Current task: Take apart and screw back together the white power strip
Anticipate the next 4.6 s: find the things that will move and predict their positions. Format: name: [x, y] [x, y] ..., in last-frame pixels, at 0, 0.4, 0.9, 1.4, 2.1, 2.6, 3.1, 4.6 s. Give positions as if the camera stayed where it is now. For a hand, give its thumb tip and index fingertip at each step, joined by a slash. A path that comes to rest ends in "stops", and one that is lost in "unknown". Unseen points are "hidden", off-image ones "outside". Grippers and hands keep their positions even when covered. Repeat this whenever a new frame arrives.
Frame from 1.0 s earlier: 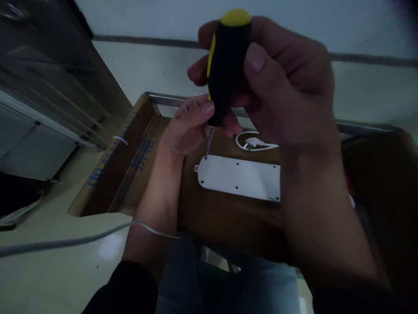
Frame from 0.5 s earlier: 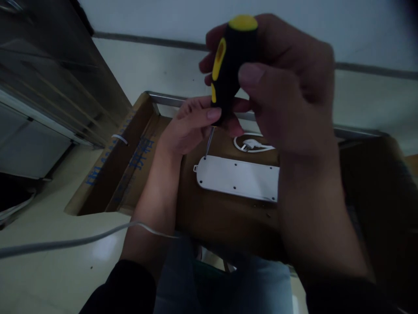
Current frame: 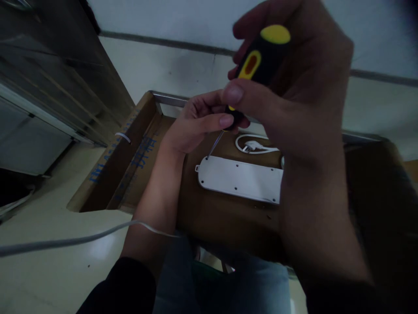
black and yellow screwdriver: [246, 85] [243, 76] [250, 76] [252, 79] [247, 73] [261, 86] [267, 78] [256, 75]
left hand: [234, 114]/[239, 108] [232, 108]/[237, 108] [229, 95]/[240, 89] [221, 109]/[239, 108] [236, 119]/[232, 104] [256, 234]/[251, 236] [296, 230]/[288, 226] [286, 208]/[284, 171]
right hand: [223, 85]/[234, 52] [232, 77]/[236, 28] [219, 95]/[226, 46] [251, 96]/[235, 42] [233, 107]/[269, 27] [220, 78]/[248, 87] [234, 96]/[275, 70] [220, 117]/[241, 111]

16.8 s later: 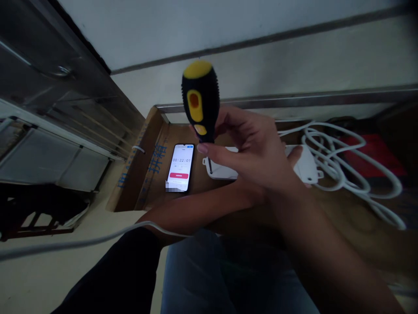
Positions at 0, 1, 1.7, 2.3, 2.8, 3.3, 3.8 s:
black and yellow screwdriver: [203, 115] [205, 110] [212, 106] [205, 111] [193, 111] [168, 126] [188, 117]
right hand: [196, 148]/[204, 138] [202, 144]/[205, 142] [200, 143]/[200, 140] [192, 149]/[202, 141] [200, 147]/[192, 115] [188, 155]/[200, 148] [187, 153]/[204, 140]

